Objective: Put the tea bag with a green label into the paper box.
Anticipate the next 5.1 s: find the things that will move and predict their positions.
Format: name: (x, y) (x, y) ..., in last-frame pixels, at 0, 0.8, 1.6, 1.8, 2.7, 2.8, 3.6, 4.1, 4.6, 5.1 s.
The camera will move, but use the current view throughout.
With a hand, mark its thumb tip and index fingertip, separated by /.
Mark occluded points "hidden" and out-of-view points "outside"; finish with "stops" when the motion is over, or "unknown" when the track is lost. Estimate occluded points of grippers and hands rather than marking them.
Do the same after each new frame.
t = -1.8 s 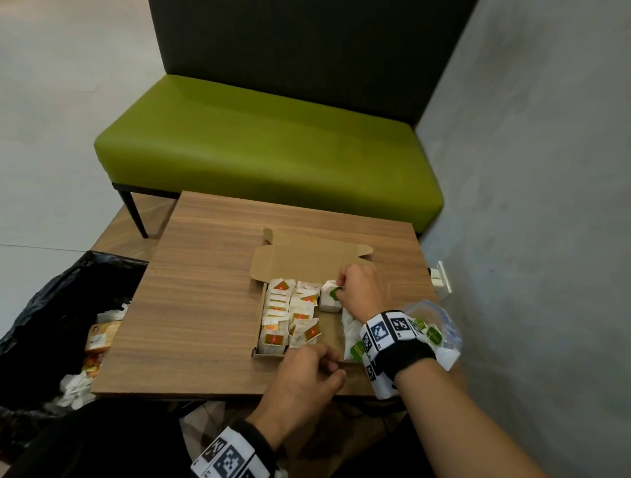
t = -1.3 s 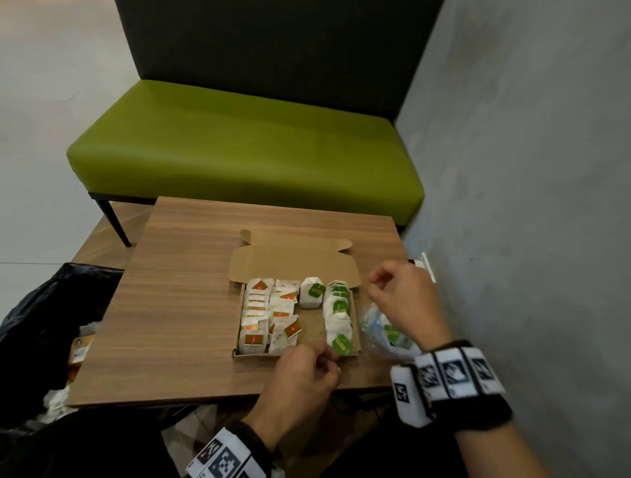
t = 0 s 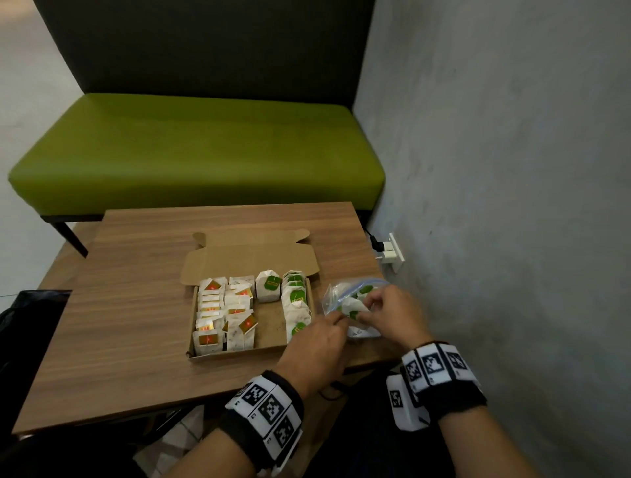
clear plastic zip bag: (353, 304) (348, 302) (348, 302) (348, 302) (348, 302) (346, 305) (375, 339) outside outside outside
green-label tea bag: (353, 309) (358, 300) (266, 293) (262, 299) (267, 295) stops
left hand: (347, 344)/(352, 320) (354, 303)/(358, 301) (252, 325)/(254, 332) (251, 335)/(253, 342) (289, 324)/(295, 320) (318, 319)/(326, 308) (338, 313)/(353, 331) (339, 433)/(348, 409) (346, 411)/(347, 464) (373, 442)/(376, 430)
right hand: (355, 313)/(363, 316) (358, 316)/(360, 311) (270, 295)/(277, 298) (265, 300)/(271, 305) (334, 272)/(336, 275) (367, 282)/(367, 285) (402, 313)/(403, 311) (401, 428)/(395, 454) (396, 441)/(382, 423) (394, 436)/(381, 453)

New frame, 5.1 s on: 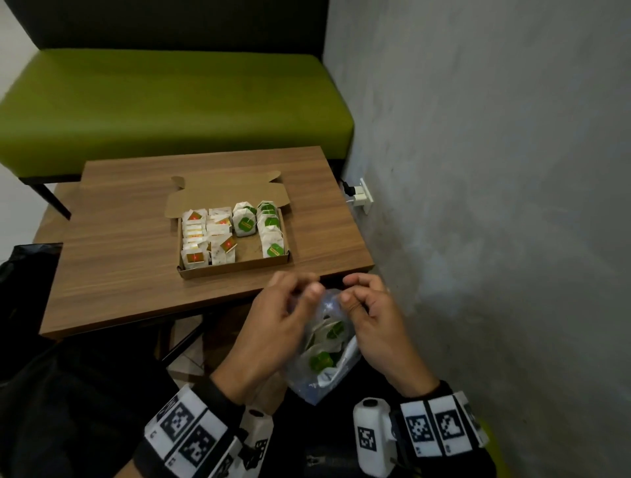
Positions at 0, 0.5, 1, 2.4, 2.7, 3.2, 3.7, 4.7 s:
clear plastic zip bag: (324, 347) (315, 323) (319, 332) (316, 331) (325, 308) (328, 305) (323, 303) (318, 284)
left hand: (318, 285)/(325, 287) (290, 270)/(302, 283) (307, 279)/(305, 304) (296, 263)/(306, 274) (305, 296)/(300, 260) (310, 299)/(328, 274) (314, 307)/(322, 267) (318, 293)/(315, 246)
right hand: (338, 289)/(331, 306) (347, 295)/(335, 295) (348, 297)/(333, 298) (317, 294)/(321, 275) (342, 276)/(350, 268) (327, 316)/(317, 280) (322, 321)/(315, 292) (316, 294)/(318, 289)

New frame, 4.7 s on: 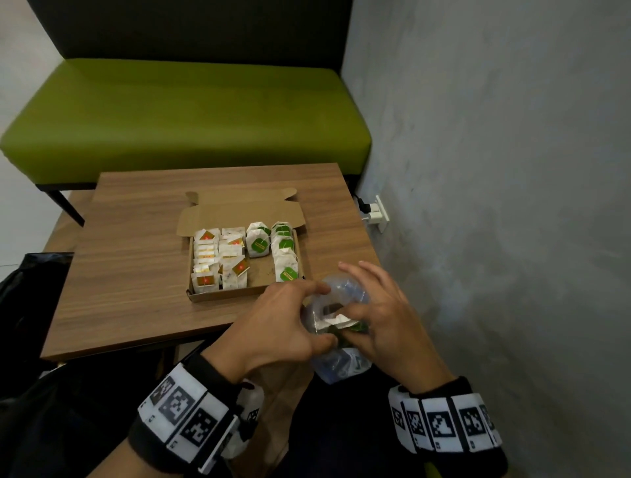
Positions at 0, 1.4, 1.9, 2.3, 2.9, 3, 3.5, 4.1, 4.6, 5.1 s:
clear plastic zip bag: (338, 328) (329, 221) (329, 213) (334, 213) stops
green-label tea bag: hidden (365, 207) (367, 222) (345, 252) (345, 246) (337, 243) (273, 247) (237, 242) (247, 235) (247, 235)
left hand: (338, 336)/(335, 280) (334, 245)/(321, 217) (318, 226)/(308, 202) (301, 250)/(297, 227) (304, 248)/(307, 239) (319, 250)/(315, 232) (286, 259)/(286, 260) (264, 293)/(266, 293) (279, 288)/(282, 287) (294, 286)/(297, 286)
right hand: (334, 334)/(336, 328) (355, 209)/(357, 214) (353, 229)/(354, 231) (332, 266)/(340, 264) (352, 255)/(355, 254) (348, 252)/(350, 250) (287, 247)/(285, 242) (251, 239)/(251, 238) (321, 248)/(323, 248) (324, 271)/(331, 256)

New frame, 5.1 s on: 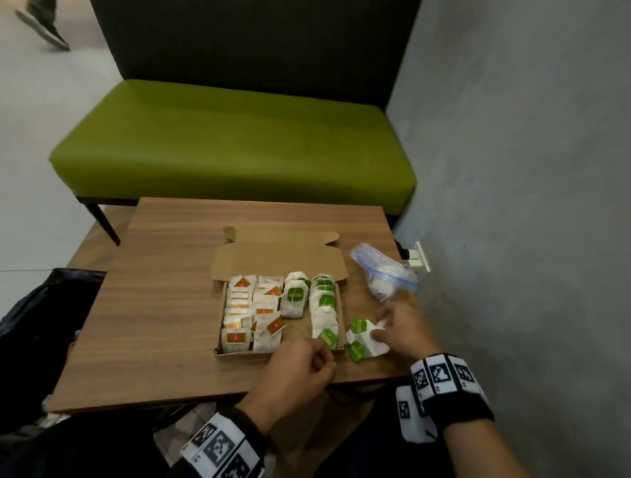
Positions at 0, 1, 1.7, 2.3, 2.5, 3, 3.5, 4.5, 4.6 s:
green-label tea bag: (371, 338) (374, 332) (344, 327) (329, 315) (319, 319) (290, 304) (295, 306) stops
left hand: (338, 361)/(342, 362) (364, 334)/(365, 308) (336, 329)/(335, 334) (325, 322)/(323, 323) (317, 321)/(320, 314) (278, 332)/(282, 329) (294, 350)/(298, 350) (354, 349)/(354, 351) (353, 350)/(354, 354)
right hand: (366, 335)/(375, 318) (376, 339)/(376, 315) (343, 308)/(336, 305) (333, 309)/(332, 299) (322, 316)/(322, 310) (299, 296)/(300, 294) (307, 292)/(307, 287) (370, 335)/(380, 322) (372, 334)/(380, 327)

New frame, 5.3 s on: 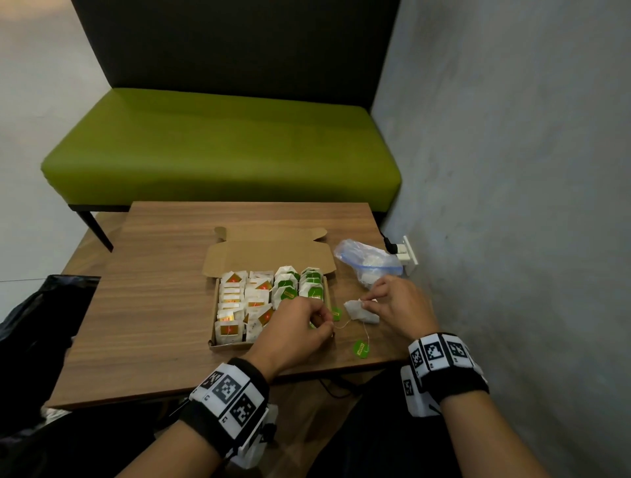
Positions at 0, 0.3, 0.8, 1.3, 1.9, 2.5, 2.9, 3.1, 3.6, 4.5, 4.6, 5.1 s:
green-label tea bag: (361, 310) (371, 294) (346, 282) (322, 292) (319, 322) (318, 333) (310, 332) (301, 330) (274, 301) (281, 303) stops
left hand: (333, 321)/(335, 322) (350, 310)/(347, 287) (343, 281)/(345, 284) (320, 289)/(319, 297) (323, 315)/(325, 322) (322, 323)/(324, 334) (314, 323)/(322, 325) (307, 323)/(313, 319) (282, 336)/(281, 335) (293, 339)/(296, 343) (306, 340)/(309, 343) (329, 337)/(331, 344)
right hand: (360, 302)/(361, 298) (368, 284)/(361, 279) (352, 312)/(350, 274) (322, 331)/(325, 326) (336, 292)/(335, 271) (332, 311)/(325, 312) (324, 312)/(317, 294) (312, 314)/(308, 308) (290, 297)/(285, 293) (367, 307)/(369, 301) (365, 324)/(379, 311) (364, 318)/(376, 313)

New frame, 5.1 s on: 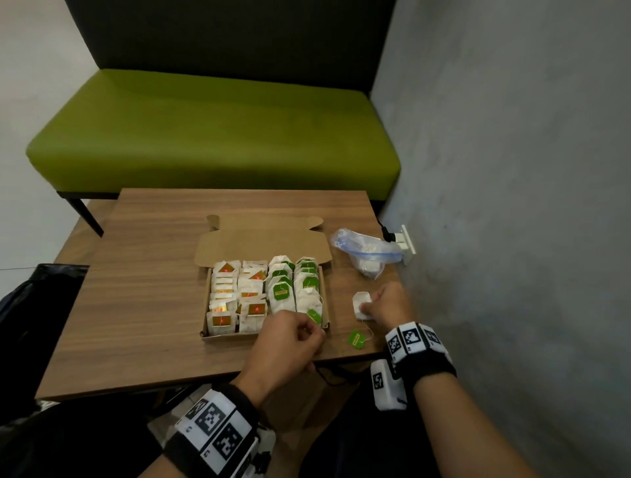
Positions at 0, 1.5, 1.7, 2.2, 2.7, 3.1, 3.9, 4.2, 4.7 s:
green-label tea bag: (363, 306) (309, 330) (312, 338) (304, 334) (299, 320) (288, 289) (281, 301) (280, 293) (280, 293)
left hand: (324, 328)/(325, 335) (306, 303)/(312, 321) (309, 310)/(313, 326) (301, 307)/(307, 325) (297, 312)/(302, 310) (281, 320)/(276, 304) (278, 331)/(278, 323) (278, 333)/(279, 325) (301, 323)/(302, 323)
right hand: (360, 308)/(372, 303) (323, 299)/(313, 293) (315, 294)/(316, 278) (319, 317)/(310, 309) (311, 303)/(309, 279) (299, 283)/(292, 277) (288, 294)/(283, 285) (281, 313)/(270, 313) (375, 259)/(379, 239)

